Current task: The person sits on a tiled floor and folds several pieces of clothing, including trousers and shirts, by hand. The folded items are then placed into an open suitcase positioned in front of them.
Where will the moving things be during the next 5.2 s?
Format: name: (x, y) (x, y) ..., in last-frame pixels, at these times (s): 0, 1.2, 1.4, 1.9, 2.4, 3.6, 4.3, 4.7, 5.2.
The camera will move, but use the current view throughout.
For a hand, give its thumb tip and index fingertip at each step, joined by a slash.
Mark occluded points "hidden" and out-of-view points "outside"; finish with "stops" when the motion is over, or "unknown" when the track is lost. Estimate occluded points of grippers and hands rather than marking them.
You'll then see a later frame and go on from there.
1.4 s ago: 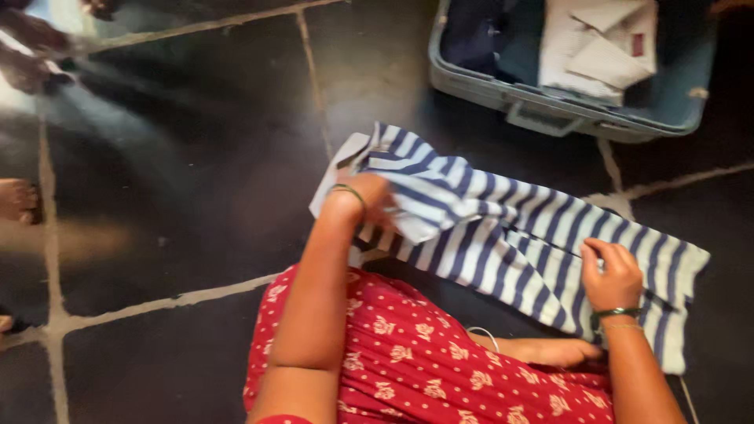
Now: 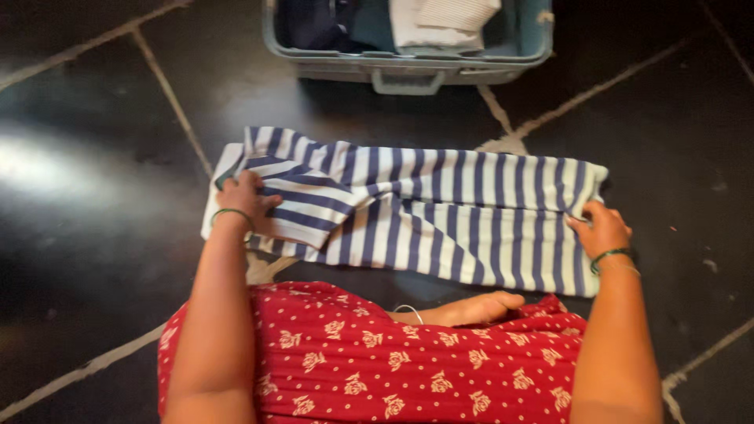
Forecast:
navy and white striped polo shirt: (412, 214) (412, 208) (402, 208) (409, 209) (402, 210) (400, 211) (397, 212) (397, 205) (406, 208)
left hand: (279, 205)/(258, 183) (292, 219)/(266, 185) (316, 258)/(305, 213) (320, 245)/(315, 222) (323, 247)/(316, 226) (315, 253)/(313, 230) (313, 254)/(312, 233) (313, 251)/(314, 230) (308, 247)/(303, 234)
right hand: (571, 219)/(587, 212) (590, 251)/(615, 228) (575, 239)/(577, 219) (641, 119)/(623, 116) (598, 194)/(608, 177) (589, 197)/(601, 177) (603, 143)/(599, 121) (614, 224)/(607, 215) (596, 223)/(595, 220)

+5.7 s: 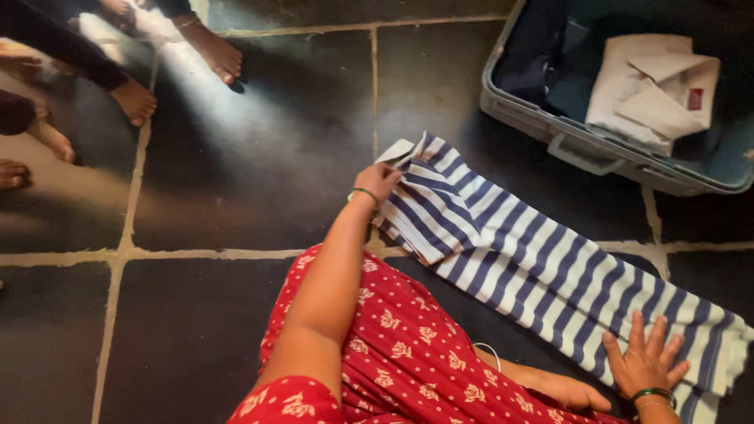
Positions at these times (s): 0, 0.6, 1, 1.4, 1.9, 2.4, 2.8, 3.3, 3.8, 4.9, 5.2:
navy and white striped polo shirt: (548, 273) (538, 269) (513, 256) (516, 255) (531, 250) (491, 236) (494, 232) (489, 228) (486, 233) (512, 241) (519, 247)
left hand: (402, 173)/(391, 173) (410, 176)/(398, 165) (482, 268)/(502, 237) (479, 268)/(494, 225) (468, 178)/(477, 194) (481, 208)/(476, 196) (451, 174)/(436, 167) (419, 172)/(412, 147) (483, 221)/(480, 184) (494, 204)/(496, 196) (506, 215)/(490, 195)
right hand: (602, 327)/(635, 306) (635, 336)/(664, 325) (690, 344)/(688, 380) (701, 357)/(698, 374) (641, 273)/(657, 267) (609, 303)/(648, 308) (615, 300)/(656, 308) (616, 295)/(659, 303) (567, 276)/(567, 282) (560, 241)/(585, 217) (498, 256)/(523, 226)

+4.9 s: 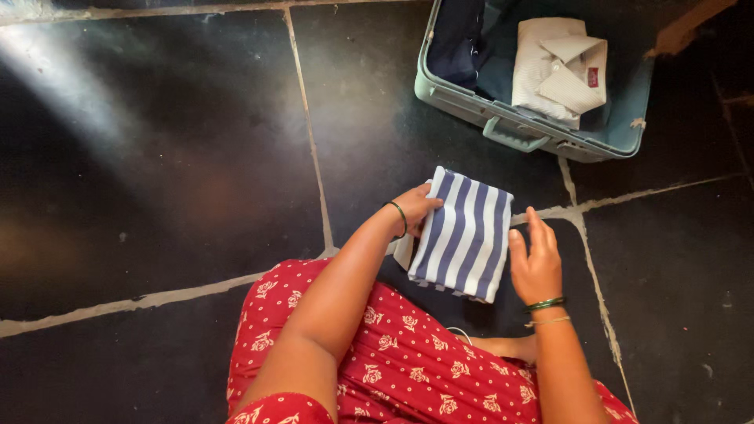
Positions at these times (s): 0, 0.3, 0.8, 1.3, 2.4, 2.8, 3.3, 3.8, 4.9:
navy and white striped polo shirt: (461, 234) (469, 240) (475, 253) (548, 204) (496, 262) (485, 258) (489, 253) (529, 279) (510, 70)
left hand: (441, 200)/(440, 191) (452, 209)/(434, 191) (451, 226)/(433, 207) (440, 188)/(443, 205) (466, 204)/(478, 216) (444, 204)/(453, 210) (412, 167)/(404, 164) (439, 246)/(427, 179) (460, 290)/(450, 216)
right hand: (509, 234)/(527, 208) (452, 253)/(471, 221) (512, 262)/(500, 261) (536, 268)/(540, 231) (576, 261)/(542, 246) (556, 244)/(548, 238) (473, 306)/(478, 263) (546, 292)/(560, 262) outside

